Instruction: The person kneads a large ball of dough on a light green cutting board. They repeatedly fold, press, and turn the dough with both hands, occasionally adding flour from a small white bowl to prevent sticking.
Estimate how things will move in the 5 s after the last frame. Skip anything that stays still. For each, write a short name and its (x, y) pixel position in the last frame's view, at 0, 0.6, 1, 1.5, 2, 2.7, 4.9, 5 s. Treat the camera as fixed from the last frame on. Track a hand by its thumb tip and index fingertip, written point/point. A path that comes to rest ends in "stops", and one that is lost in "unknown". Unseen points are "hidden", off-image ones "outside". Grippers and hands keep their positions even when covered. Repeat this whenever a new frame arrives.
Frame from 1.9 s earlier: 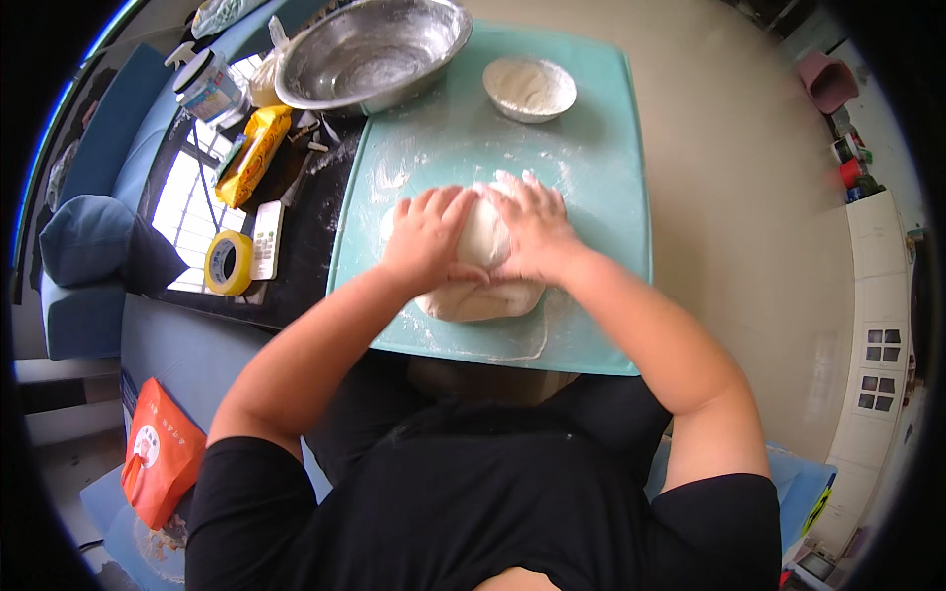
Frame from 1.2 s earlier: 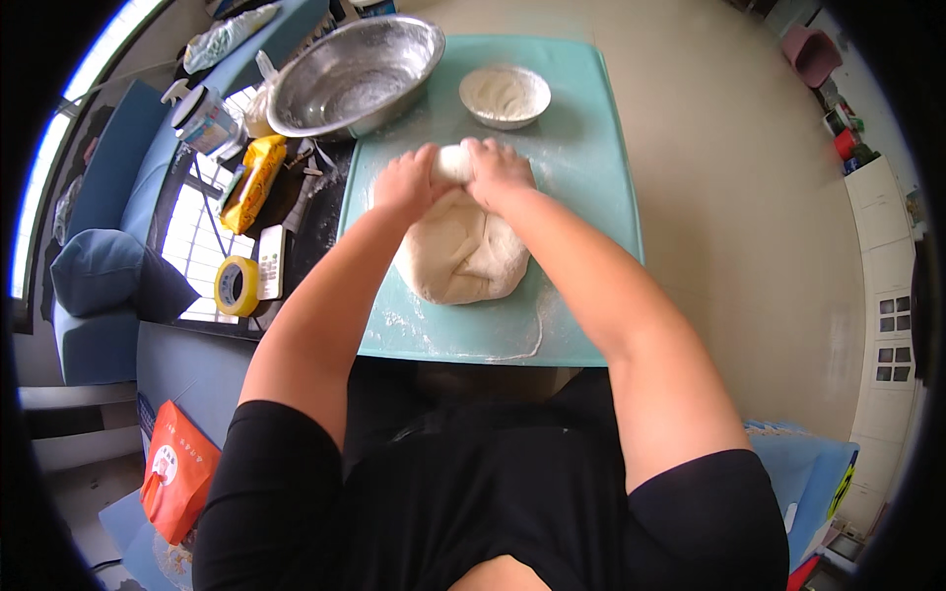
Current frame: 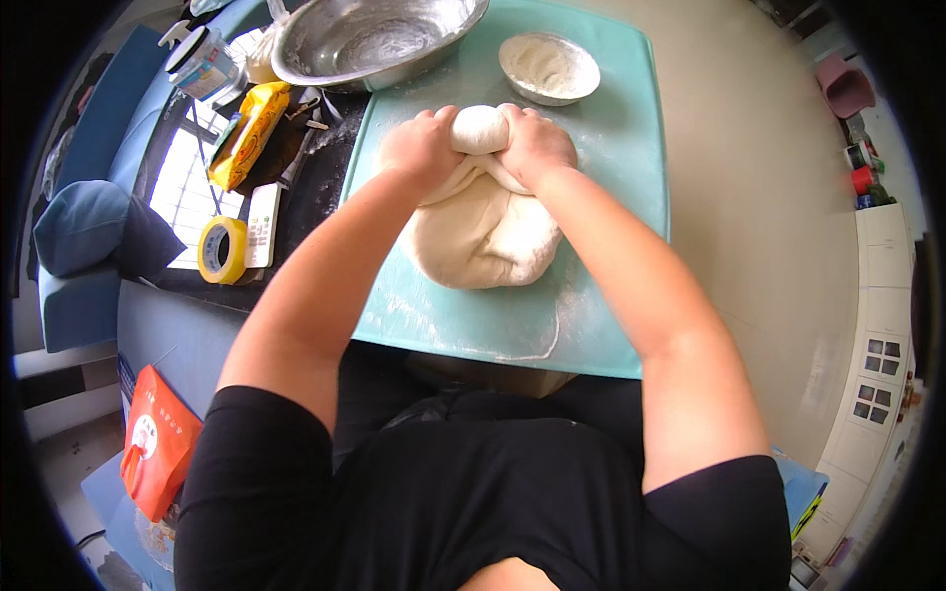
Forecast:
large ball of white dough: (479, 204) (488, 259) (489, 208) (490, 187) (492, 262) (490, 171) (448, 187) (452, 197)
left hand: (467, 154)/(459, 122) (475, 303)/(474, 216) (471, 209)/(469, 139) (473, 171)/(466, 115) (467, 302)/(475, 234) (469, 146)/(455, 110) (487, 253)/(437, 202) (514, 285)/(465, 206)
right hand: (495, 157)/(512, 122) (506, 308)/(516, 208) (509, 206)/(515, 139) (504, 168)/(517, 117) (514, 302)/(525, 226) (512, 158)/(531, 106) (486, 202)/(499, 190) (506, 225)/(511, 206)

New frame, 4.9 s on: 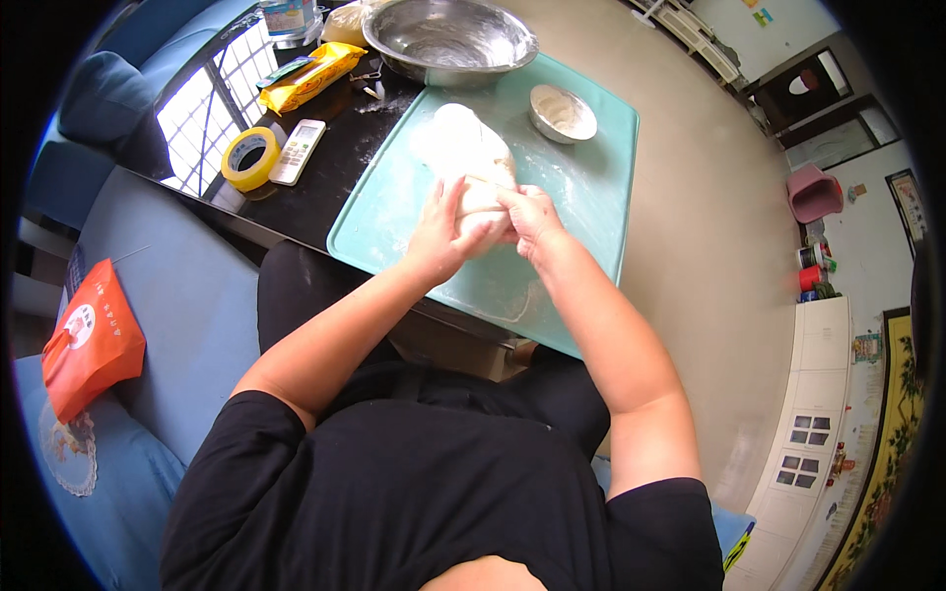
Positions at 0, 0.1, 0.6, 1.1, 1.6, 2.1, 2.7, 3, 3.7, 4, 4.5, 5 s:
large ball of white dough: (470, 170) (473, 177) (457, 174) (456, 196) (497, 205) (490, 201) (476, 230) (479, 215) (478, 235) (477, 224) (484, 209) (482, 226)
left hand: (487, 226)/(456, 180) (502, 256)/(483, 184) (479, 253)/(489, 208) (425, 161)/(409, 153) (528, 199)/(526, 163) (519, 149)/(500, 123) (500, 155)/(473, 156) (488, 124)/(489, 122) (496, 153)/(491, 150) (495, 130)/(482, 132) (502, 132)/(497, 126) (470, 230)/(496, 170)
right hand: (497, 188)/(504, 187) (508, 208)/(509, 202) (542, 217)/(579, 200) (504, 161)/(494, 150) (530, 212)/(543, 198) (483, 199)/(535, 170) (538, 187)/(548, 189) (559, 152)/(537, 147) (502, 146)/(506, 152) (507, 122)/(506, 140) (514, 147)/(523, 154) (489, 241)/(511, 175)

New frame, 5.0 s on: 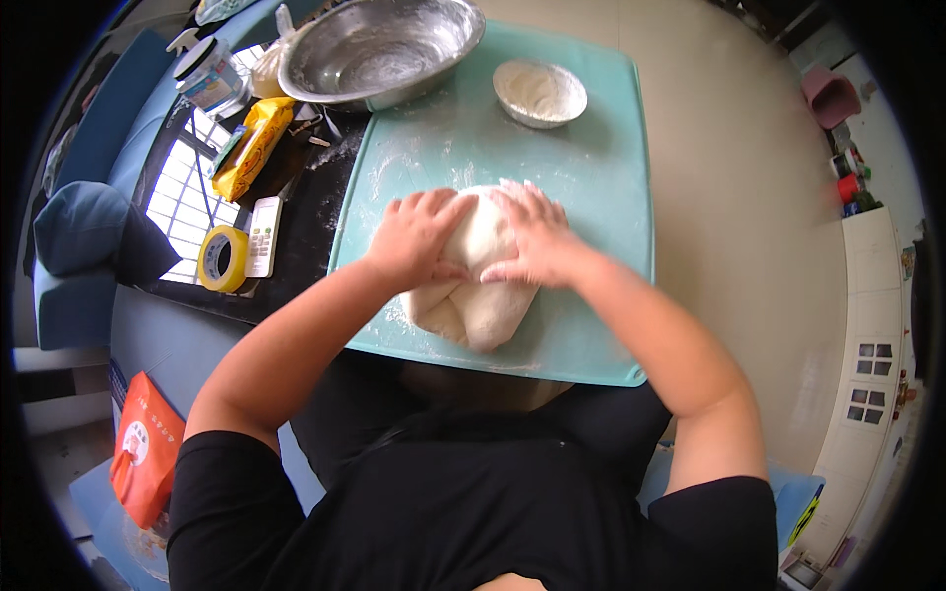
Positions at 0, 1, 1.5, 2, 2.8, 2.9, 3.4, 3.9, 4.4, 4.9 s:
large ball of white dough: (473, 266) (469, 260) (469, 258) (464, 220) (471, 268) (472, 249) (468, 209) (459, 250) (468, 258) (467, 202)
left hand: (461, 274)/(470, 197) (459, 256)/(460, 169) (461, 260)/(465, 198) (447, 164)/(445, 132) (455, 292)/(450, 232) (449, 264)/(448, 208) (447, 173)/(439, 137) (444, 216)/(426, 172) (460, 258)/(454, 214) (448, 131)/(435, 139)
right hand: (486, 280)/(492, 192) (479, 250)/(491, 157) (488, 265)/(493, 193) (479, 168)/(490, 130) (494, 300)/(497, 237) (499, 278)/(501, 213) (486, 180)/(504, 128) (481, 239)/(497, 173) (469, 292)/(485, 232) (480, 156)/(499, 137)

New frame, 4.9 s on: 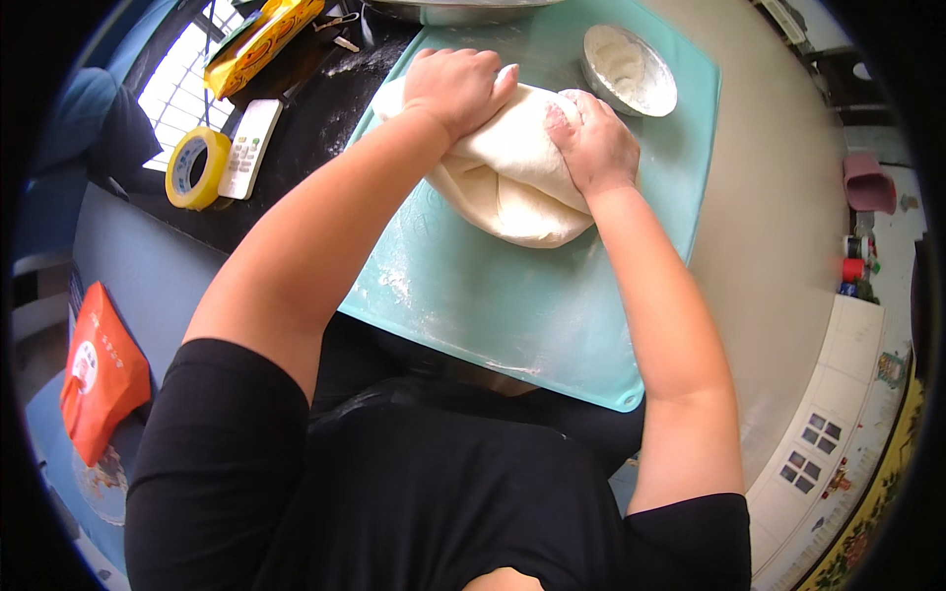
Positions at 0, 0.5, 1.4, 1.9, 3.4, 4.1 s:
large ball of white dough: (506, 160) (510, 165) (518, 223) (524, 223) stops
left hand: (512, 73)/(489, 76) (438, 185)/(411, 161) (591, 256)/(608, 219) (596, 233)/(601, 194) (528, 179)/(510, 205) (543, 229)/(519, 231)
right hand: (541, 114)/(566, 99) (569, 135)/(594, 152) (612, 194)/(616, 164) (573, 183)/(570, 162) (556, 209)/(550, 211) (616, 136)/(606, 139)

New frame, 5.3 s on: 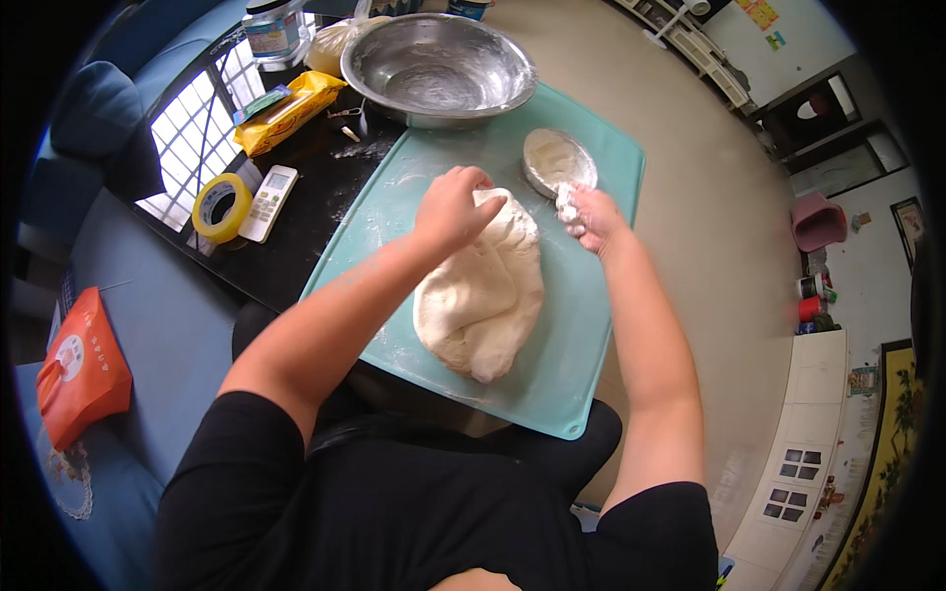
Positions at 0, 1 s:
large ball of white dough: (480, 285) (468, 328)
left hand: (501, 204)/(482, 189) (456, 380)/(464, 370)
right hand: (560, 191)/(555, 187) (526, 182)/(524, 191)

